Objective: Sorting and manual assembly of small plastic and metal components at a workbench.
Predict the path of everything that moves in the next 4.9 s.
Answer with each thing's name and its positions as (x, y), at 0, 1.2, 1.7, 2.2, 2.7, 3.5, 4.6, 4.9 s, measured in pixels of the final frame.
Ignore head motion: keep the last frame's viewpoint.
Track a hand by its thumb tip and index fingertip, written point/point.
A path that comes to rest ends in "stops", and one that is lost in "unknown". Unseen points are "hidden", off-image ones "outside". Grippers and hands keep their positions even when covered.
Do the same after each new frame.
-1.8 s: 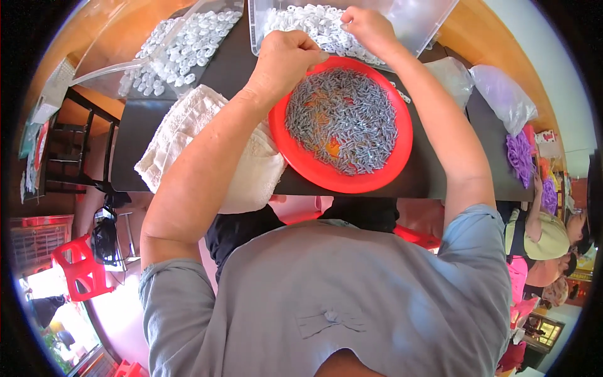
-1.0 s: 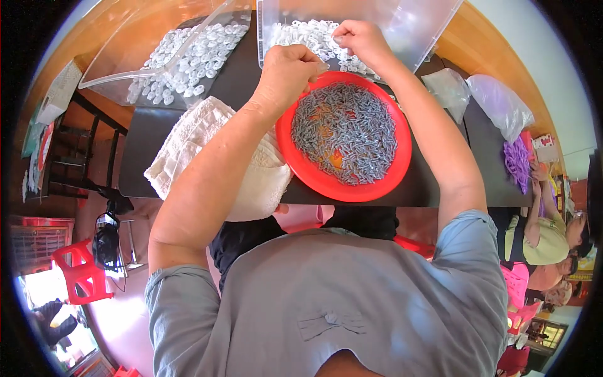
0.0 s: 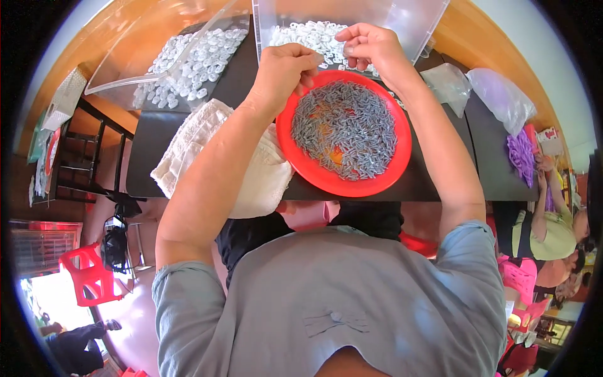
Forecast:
small metal spring: hidden hidden hidden hidden hidden hidden (344, 87) (350, 75)
left hand: (322, 59)/(320, 65) (338, 62)/(332, 68) (327, 57)/(332, 69) (334, 60)/(338, 70) (329, 56)/(334, 70) (339, 63)/(339, 75) (326, 64)/(332, 70) (335, 70)/(337, 73)
right hand: (349, 49)/(339, 42) (351, 64)/(346, 64) (343, 71)/(341, 68) (350, 74)/(353, 74) (347, 71)/(350, 71) (351, 61)/(348, 71) (346, 90)/(345, 87) (353, 79)/(350, 76)

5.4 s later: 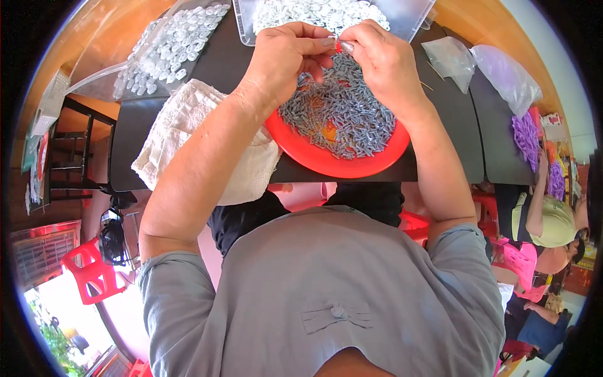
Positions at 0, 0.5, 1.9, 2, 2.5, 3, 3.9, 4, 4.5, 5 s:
small white plastic clip half: (334, 39) (333, 37) (335, 45) (335, 45) (336, 48) (336, 49) (332, 48) (331, 48) (332, 53) (327, 51)
left hand: (328, 41)/(329, 40) (330, 39)/(329, 38) (335, 47)/(333, 51) (335, 47)/(333, 51) (336, 51)/(332, 55) (335, 52)/(333, 59) (332, 50)/(329, 57) (332, 50)/(329, 58) (332, 55)/(329, 63) (328, 53)/(325, 59)
right hand: (355, 45)/(349, 38) (355, 44)/(348, 38) (353, 44)/(348, 38) (355, 45)/(348, 39) (356, 49)/(349, 42) (354, 59)/(349, 48) (353, 53)/(347, 43) (354, 54)/(347, 44) (350, 59)/(344, 51) (344, 54)/(340, 48)

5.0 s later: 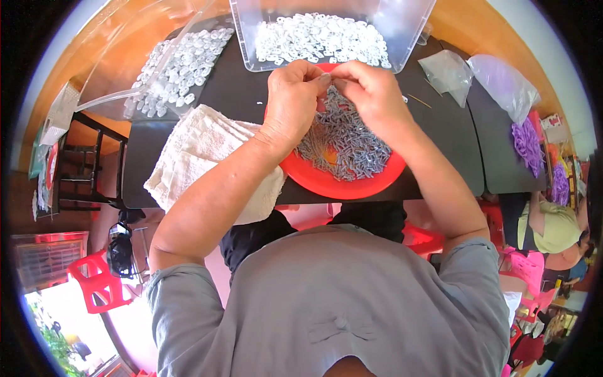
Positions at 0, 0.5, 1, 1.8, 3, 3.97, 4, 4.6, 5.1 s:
small white plastic clip half: (328, 75) (324, 72) hidden hidden (341, 54) (345, 60) stops
small white plastic clip half: hidden hidden hidden (315, 85) (366, 49) (351, 60) (350, 60) (358, 55) (353, 57)
left hand: (328, 77)/(326, 84) (325, 72)/(321, 80) (308, 44)/(311, 47) (317, 41)/(324, 44) (338, 54)/(342, 59) (343, 57)/(346, 63) stops
right hand: (344, 79)/(340, 73) (328, 31)/(325, 26) (327, 74)/(321, 68) (319, 86)/(314, 77) (370, 53)/(368, 48) (357, 61)/(352, 61) (357, 61)/(352, 61) (365, 52)/(355, 43) (362, 55)/(352, 45)

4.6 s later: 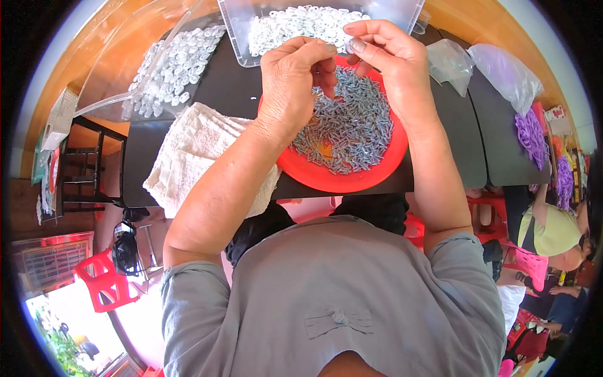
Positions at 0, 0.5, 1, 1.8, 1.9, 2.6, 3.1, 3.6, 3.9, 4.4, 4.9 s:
small white plastic clip half: (335, 50) (336, 49) (350, 48) (357, 61) (352, 59) (353, 61) (340, 63) hidden hidden hidden hidden
small white plastic clip half: (349, 45) (343, 48) (355, 45) (359, 56) (354, 55) (353, 55) (341, 60) hidden hidden hidden hidden
left hand: (328, 48)/(333, 58) (329, 49)/(333, 58) (343, 48)/(341, 50) (354, 63)/(357, 47) (351, 65)/(354, 47) (360, 71)/(352, 51) (355, 69)/(343, 54) (129, 11)/(115, 10) outside (282, 37)/(284, 40) (308, 45)/(316, 47)
right hand: (355, 42)/(345, 33) (352, 46)/(342, 36) (366, 40)/(354, 43) (368, 49)/(361, 60) (364, 51)/(358, 63) (363, 49)/(357, 70) (356, 52)/(351, 74) (357, 41)/(353, 41) (326, 42)/(324, 38) (314, 45)/(311, 40) (328, 50)/(324, 43)

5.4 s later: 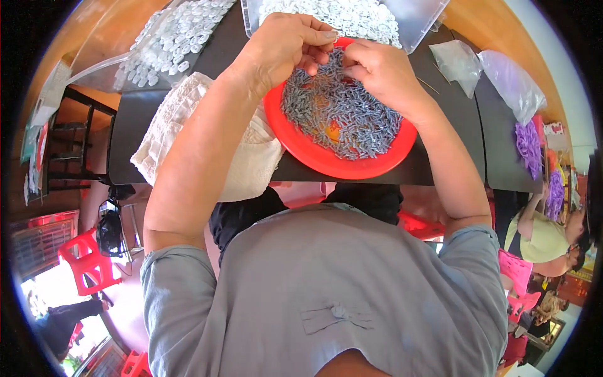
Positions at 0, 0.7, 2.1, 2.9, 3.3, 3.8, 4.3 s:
small white plastic clip half: (337, 34) (335, 35) (343, 45) (344, 47) (344, 51) (354, 53) (340, 40)
left hand: (330, 34)/(332, 38) (334, 37)/(334, 41) (338, 44)/(342, 48) (340, 46)/(339, 50) (342, 48)/(342, 53) (350, 53)/(349, 55) (333, 38)/(335, 42)
right hand: (350, 74)/(351, 67) (357, 67)/(356, 66) (369, 64)/(357, 42) (368, 76)/(366, 72) (370, 66)/(367, 60) (367, 59)/(372, 56) (370, 82)/(368, 76)

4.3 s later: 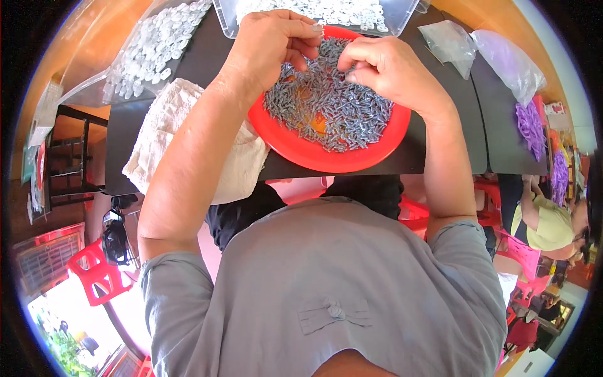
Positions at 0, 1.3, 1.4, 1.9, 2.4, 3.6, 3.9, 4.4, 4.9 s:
small white plastic clip half: (320, 28) (341, 37) (341, 36) (342, 38) (343, 37) (337, 36) (330, 31) (335, 32) (332, 38)
left hand: (313, 27)/(315, 31) (339, 38)/(339, 40) (339, 38)/(339, 40) (341, 40)/(339, 42) (344, 39)/(341, 42) (337, 36)/(337, 40) (332, 31)/(330, 36) (335, 33)/(334, 36) (333, 40)/(331, 46)
right hand: (356, 69)/(353, 63) (357, 41)/(347, 31) (357, 40)/(348, 30) (357, 39)/(350, 32) (356, 41)/(354, 31) (352, 36)/(349, 29) (351, 32)/(346, 20) (354, 32)/(351, 26) (348, 37)/(346, 31)

